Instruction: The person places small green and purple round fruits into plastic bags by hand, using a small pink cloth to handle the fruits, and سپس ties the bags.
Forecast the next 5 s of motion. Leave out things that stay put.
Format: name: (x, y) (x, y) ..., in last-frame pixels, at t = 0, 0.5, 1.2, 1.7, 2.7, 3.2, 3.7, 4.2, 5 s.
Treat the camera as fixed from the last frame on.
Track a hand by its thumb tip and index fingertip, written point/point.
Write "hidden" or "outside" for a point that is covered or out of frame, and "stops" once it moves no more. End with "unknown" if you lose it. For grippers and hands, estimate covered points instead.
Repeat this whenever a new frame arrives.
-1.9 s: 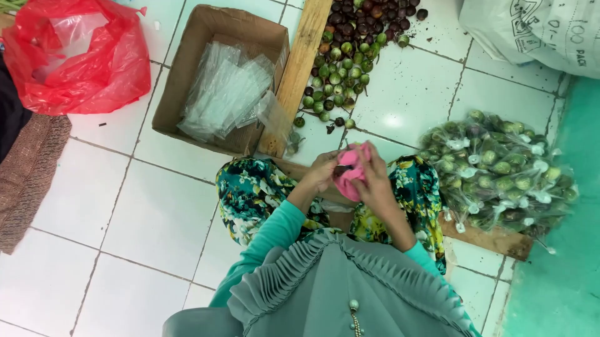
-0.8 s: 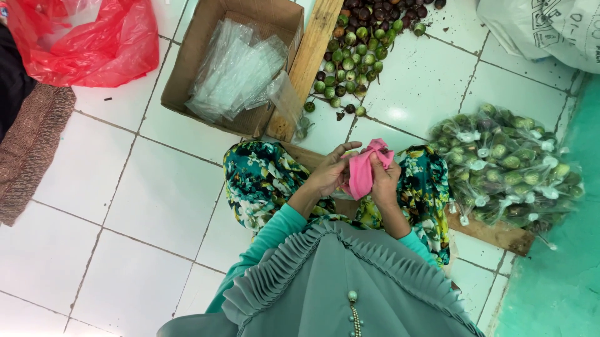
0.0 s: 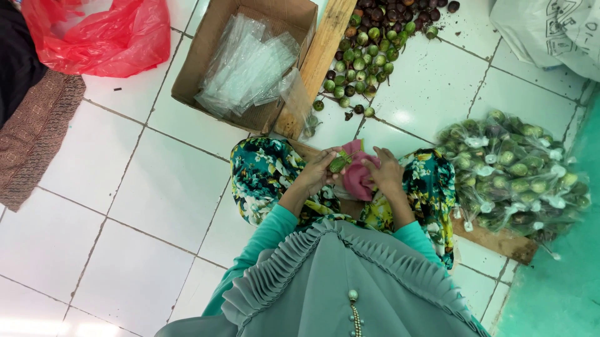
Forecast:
oval green fruit: (338, 163) (338, 158) (346, 120) hidden hidden hidden hidden hidden hidden
clear plastic bag of fruits: (299, 105) (300, 106) (322, 122) (317, 139) (332, 140) (335, 142) (336, 145) (369, 151) (354, 153)
left hand: (336, 152)/(342, 150) (311, 126)/(309, 120) (330, 133)/(330, 132) (316, 136)/(314, 135) (330, 135)/(325, 136) (332, 127)/(333, 127) (320, 120)/(327, 115) (383, 179)/(387, 151) (365, 187)/(375, 184)
right hand: (362, 160)/(374, 148) (345, 150)/(345, 157) (355, 113)/(357, 113) (320, 123)/(329, 119) (351, 144)/(351, 134) (355, 147)/(379, 142) (351, 161)/(356, 149) (344, 140)/(378, 129) (427, 117)/(473, 41)

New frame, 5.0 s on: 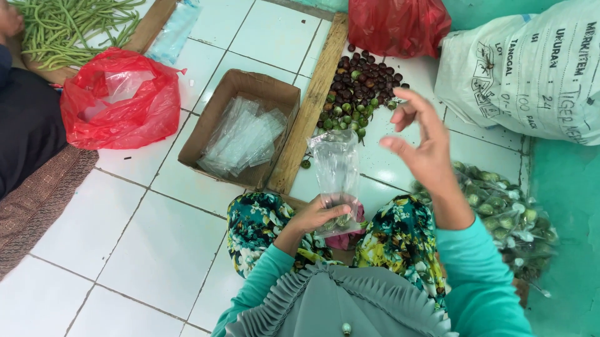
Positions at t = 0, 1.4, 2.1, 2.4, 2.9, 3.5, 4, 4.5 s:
clear plastic bag of fruits: (337, 183) (347, 197) (342, 206) (344, 210) (345, 214) stops
left hand: (349, 209)/(356, 207) (344, 214)/(347, 216) (342, 218)/(342, 225) (343, 221)/(347, 224) (350, 229)/(352, 233) (348, 233)/(350, 239) (346, 229)/(347, 236) (351, 203)/(359, 218)
right hand: (380, 139)/(397, 90) (352, 203)/(354, 192) (368, 189)/(369, 173) (353, 220)/(345, 203) (352, 200)/(355, 203) (374, 180)/(375, 188) (345, 212)/(342, 201) (367, 182)/(369, 183)

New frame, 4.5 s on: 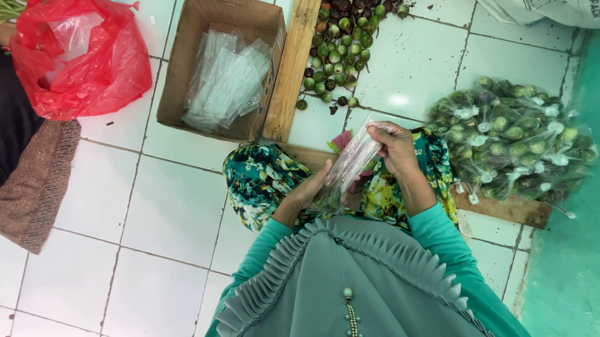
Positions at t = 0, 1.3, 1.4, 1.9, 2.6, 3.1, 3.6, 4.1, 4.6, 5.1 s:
left hand: (345, 160)/(359, 171) (345, 165)/(354, 187) (344, 166)/(354, 185) (341, 166)/(346, 184) (345, 169)/(344, 189) (344, 174)/(346, 194) (341, 173)/(343, 190) (342, 170)/(345, 183) (342, 176)/(348, 174) (335, 170)/(341, 183)
right hand: (367, 128)/(369, 128) (361, 120)/(357, 121) (363, 120)/(358, 120) (352, 126)/(356, 132) (344, 154)/(346, 151) (362, 138)/(362, 132) (340, 158)/(343, 155) (342, 159)/(343, 153) (356, 135)/(355, 130) (352, 146)/(356, 129)

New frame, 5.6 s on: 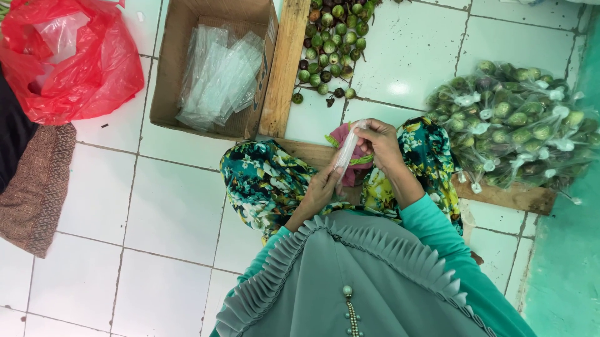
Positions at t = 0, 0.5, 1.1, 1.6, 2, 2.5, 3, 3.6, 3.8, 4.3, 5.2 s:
clear plastic bag of fruits: (342, 161) (342, 161) (339, 161) (340, 161) (337, 164) (343, 163) (336, 170) (340, 164) (336, 166) (336, 164) (326, 163)
left hand: (341, 169)/(344, 155) (342, 169)/(347, 162) (340, 167)/(344, 162) (338, 165)/(343, 157) (322, 154)/(342, 181) (347, 165)/(355, 166) (334, 162)/(339, 173) (343, 162)/(337, 177) (349, 160)/(340, 172) (338, 158)/(343, 158) (328, 156)/(329, 152)
right hand: (354, 130)/(354, 126) (361, 125)/(358, 117) (345, 139)/(347, 142) (358, 130)/(356, 123) (349, 139)/(348, 141) (348, 128)/(347, 132) (336, 162)/(323, 154) (365, 152)/(363, 149) (353, 167)/(341, 152) (342, 152)/(347, 158) (330, 155)/(327, 147)

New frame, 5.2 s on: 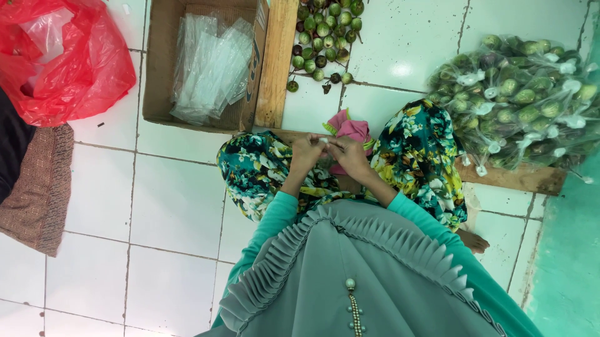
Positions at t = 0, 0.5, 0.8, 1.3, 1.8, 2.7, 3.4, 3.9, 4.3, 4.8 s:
clear plastic bag of fruits: (323, 152) (324, 154) (323, 154) (321, 153) (323, 156) (453, 114) (512, 125) hidden hidden hidden
left hand: (325, 145)/(327, 140) (328, 147)/(325, 148) (329, 148)/(324, 150) (324, 147)/(322, 146) (326, 154)/(327, 147) (441, 116)/(460, 101) (477, 131)/(490, 111) (379, 118)/(382, 106) (347, 155)/(346, 151) (339, 150)/(339, 148)
right hand: (328, 143)/(325, 136) (330, 146)/(329, 143) (328, 148)/(330, 144) (332, 148)/(329, 123) (324, 149)/(322, 141) (466, 106)/(469, 106) (549, 130)/(558, 124) (421, 113)/(421, 99) (352, 142)/(348, 140) (350, 146)/(349, 142)

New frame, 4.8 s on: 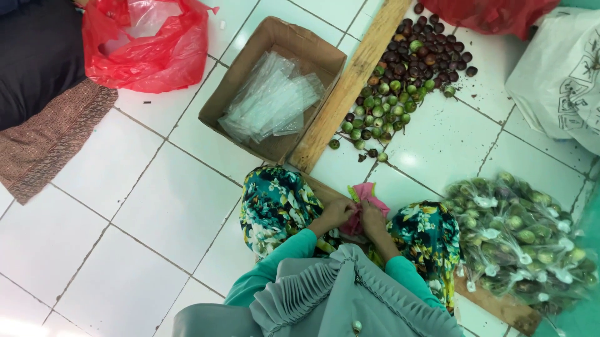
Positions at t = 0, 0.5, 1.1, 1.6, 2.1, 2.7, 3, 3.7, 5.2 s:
pink cloth: (364, 208) (358, 207) (356, 210) (356, 209) (353, 207) (349, 207) (384, 209) (402, 205) (367, 214)
empty clear plastic bag: hidden hidden (283, 91) (306, 157) (315, 156) stops
round green fruit with stem: hidden hidden hidden hidden hidden (353, 142) (355, 190) (349, 197) (344, 204)
left hand: (355, 211)/(355, 209) (273, 103)/(272, 96) (280, 98)/(280, 96) (311, 172)/(314, 177) (346, 139)/(353, 134) (356, 150)/(354, 133) (355, 189)/(352, 172) (344, 194)/(352, 197) (346, 202)/(341, 201)
right hand: (361, 211)/(361, 207) (356, 212)/(357, 206) (355, 212)/(357, 208) (354, 213)/(357, 209) (352, 210)/(353, 205) (357, 209)/(359, 203) (392, 212)/(390, 199) (407, 211)/(412, 199) (365, 205)/(368, 203)

